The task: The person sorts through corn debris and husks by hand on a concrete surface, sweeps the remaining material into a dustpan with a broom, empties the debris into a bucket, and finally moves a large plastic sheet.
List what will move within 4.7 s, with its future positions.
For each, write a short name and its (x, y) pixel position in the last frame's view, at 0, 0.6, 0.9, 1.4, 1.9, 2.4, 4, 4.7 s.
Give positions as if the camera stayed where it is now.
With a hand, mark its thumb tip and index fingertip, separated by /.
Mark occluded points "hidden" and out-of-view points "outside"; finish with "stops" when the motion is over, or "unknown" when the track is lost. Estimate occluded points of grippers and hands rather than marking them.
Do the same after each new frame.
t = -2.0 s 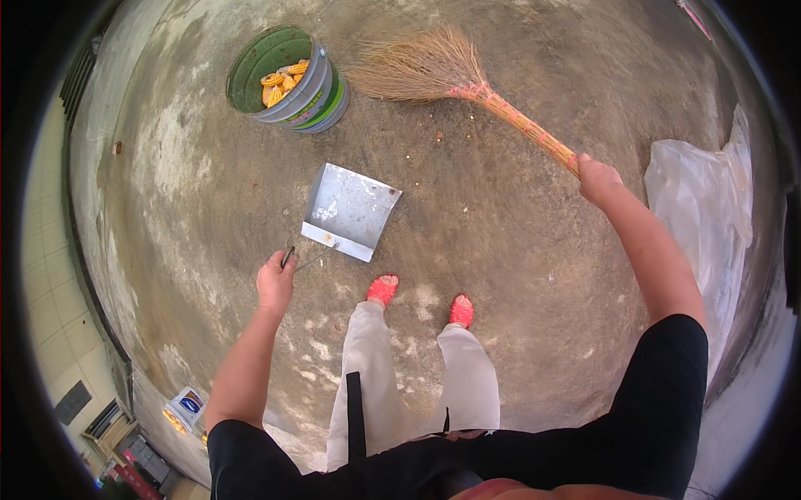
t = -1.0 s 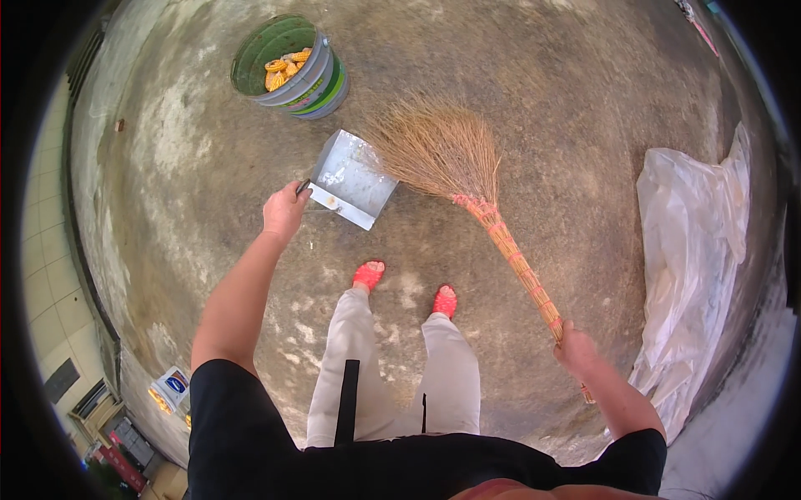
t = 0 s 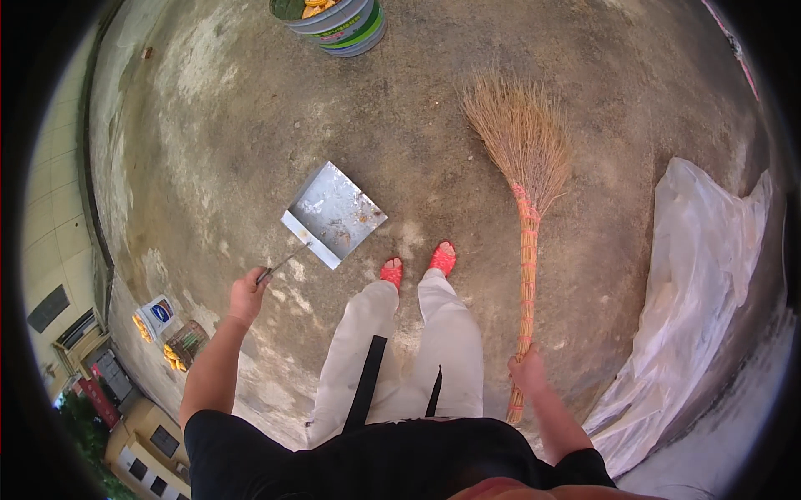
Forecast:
straw broom: (529, 219) (426, 314) (439, 253) (419, 319) (586, 269) (603, 219) (283, 47) hidden
long-handled metal dustpan: (333, 215) (342, 237) (342, 239) (331, 248) (283, 256) (192, 19) (302, 182) hidden
left hand: (269, 276)/(266, 271) (300, 304)/(297, 303) (310, 305)/(308, 302) (314, 300)/(317, 300) (114, 262)/(134, 272) outside (241, 197)/(241, 198) (285, 41)/(281, 43)
right hand: (517, 359)/(527, 353) (512, 441)/(525, 428) (515, 420)/(528, 406) (529, 423)/(541, 413) (586, 400)/(588, 398) (626, 309)/(620, 315) (505, 14)/(517, 58) (498, 54)/(498, 48)

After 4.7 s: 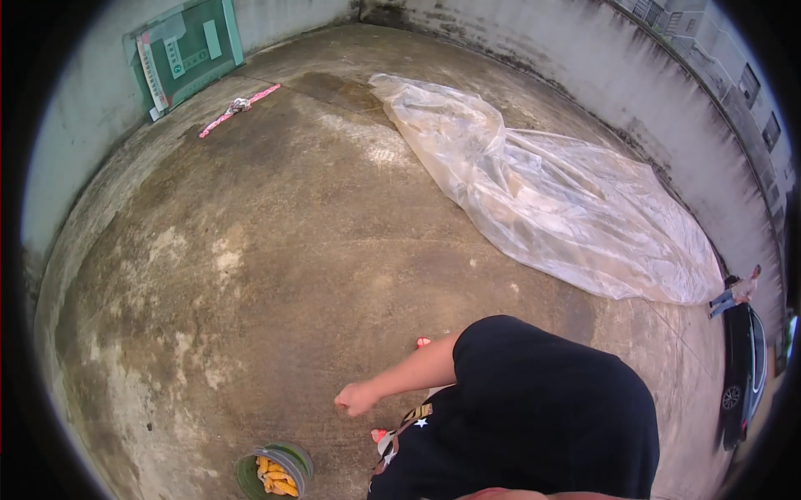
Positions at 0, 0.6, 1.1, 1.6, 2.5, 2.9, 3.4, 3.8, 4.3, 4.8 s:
large translucent plastic sheet: (551, 194) (551, 194) (551, 194) (551, 194) (479, 169) (489, 163) (483, 159) (456, 188) (485, 148) (486, 152)
left hand: outside (360, 281)/(357, 278) (360, 194)/(357, 196) (405, 149)/(402, 151) (475, 143)/(485, 143) (464, 156)/(463, 157) (451, 91)/(451, 89) (417, 147)/(423, 149) (499, 139)/(498, 138) (493, 122)/(493, 121)
right hand: (357, 413)/(350, 410) (523, 306)/(524, 311) (489, 252)/(488, 257) (489, 181)/(492, 186) (485, 187)/(485, 186) (490, 194)/(492, 193) (500, 198)/(500, 206) (474, 217)/(471, 221) (506, 151)/(506, 152) (491, 187)/(486, 192)

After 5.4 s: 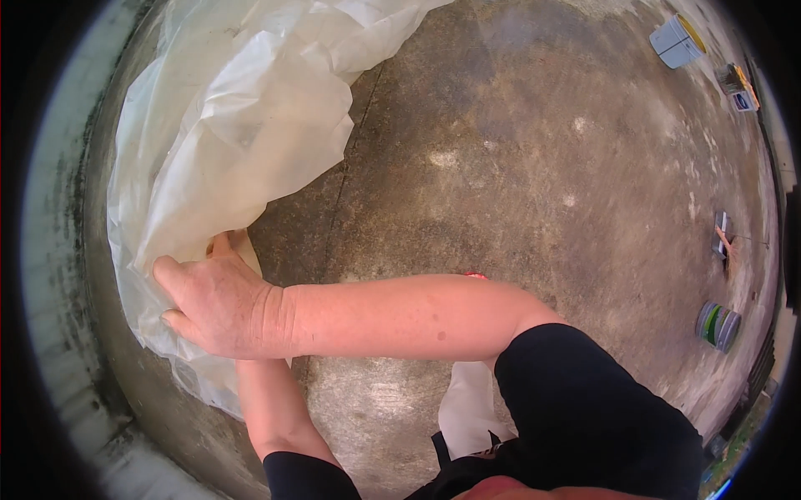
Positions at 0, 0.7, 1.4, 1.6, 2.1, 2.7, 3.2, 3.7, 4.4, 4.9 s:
large translucent plastic sheet: (238, 137) (183, 203) hidden hidden outside hidden outside hidden hidden hidden
left hand: (226, 269)/(229, 256) (153, 466)/(144, 462) outside outside outside outside outside outside outside outside
right hand: (187, 309)/(190, 295) (317, 297)/(321, 294) (539, 422)/(534, 412) (551, 399)/(547, 385) (513, 477)/(505, 470) outside (605, 479)/(593, 481) outside unknown

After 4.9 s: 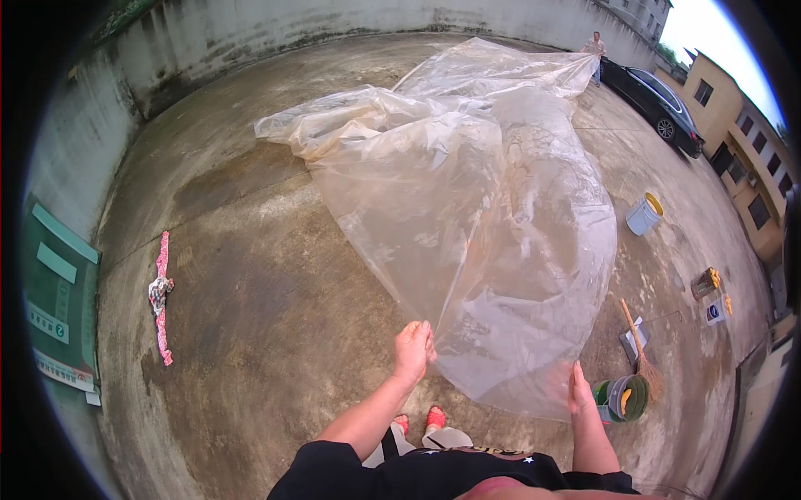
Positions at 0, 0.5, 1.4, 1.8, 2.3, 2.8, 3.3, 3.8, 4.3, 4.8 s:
large translucent plastic sheet: (463, 187) (440, 177) (613, 234) (595, 175) (648, 99) (582, 102) (520, 114) (477, 127) (437, 115) (331, 84)
left hand: (425, 320)/(427, 334) (485, 353)/(487, 362) (581, 391)/(584, 355) (492, 249)/(488, 247) (518, 17)/(512, 21) (625, 155)/(621, 155) (563, 225)/(562, 224) (554, 236)/(557, 231) (370, 219)/(365, 217) (242, 236)/(242, 235)
right hand: (577, 365)/(560, 366) (504, 336)/(495, 330) (691, 386)/(689, 388) (744, 288)/(739, 275) (774, 210)/(768, 197) (746, 186)/(741, 182) (652, 192)/(650, 192) (651, 180)/(652, 183) (583, 123)/(584, 128) (348, 102)/(354, 104)

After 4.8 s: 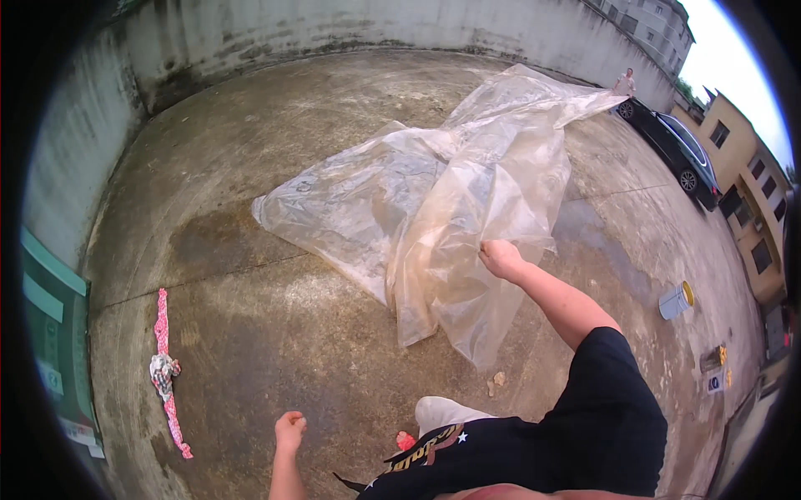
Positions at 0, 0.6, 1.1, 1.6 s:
large translucent plastic sheet: (451, 200) (386, 147) (326, 132) (317, 165)
left hand: (304, 421)/(301, 416) (208, 348)/(209, 350) (207, 190)/(207, 190) (246, 191)/(246, 189)
right hand: (482, 252)/(487, 253) (374, 211)/(380, 213) (318, 181)/(322, 184) (278, 201)/(280, 202)

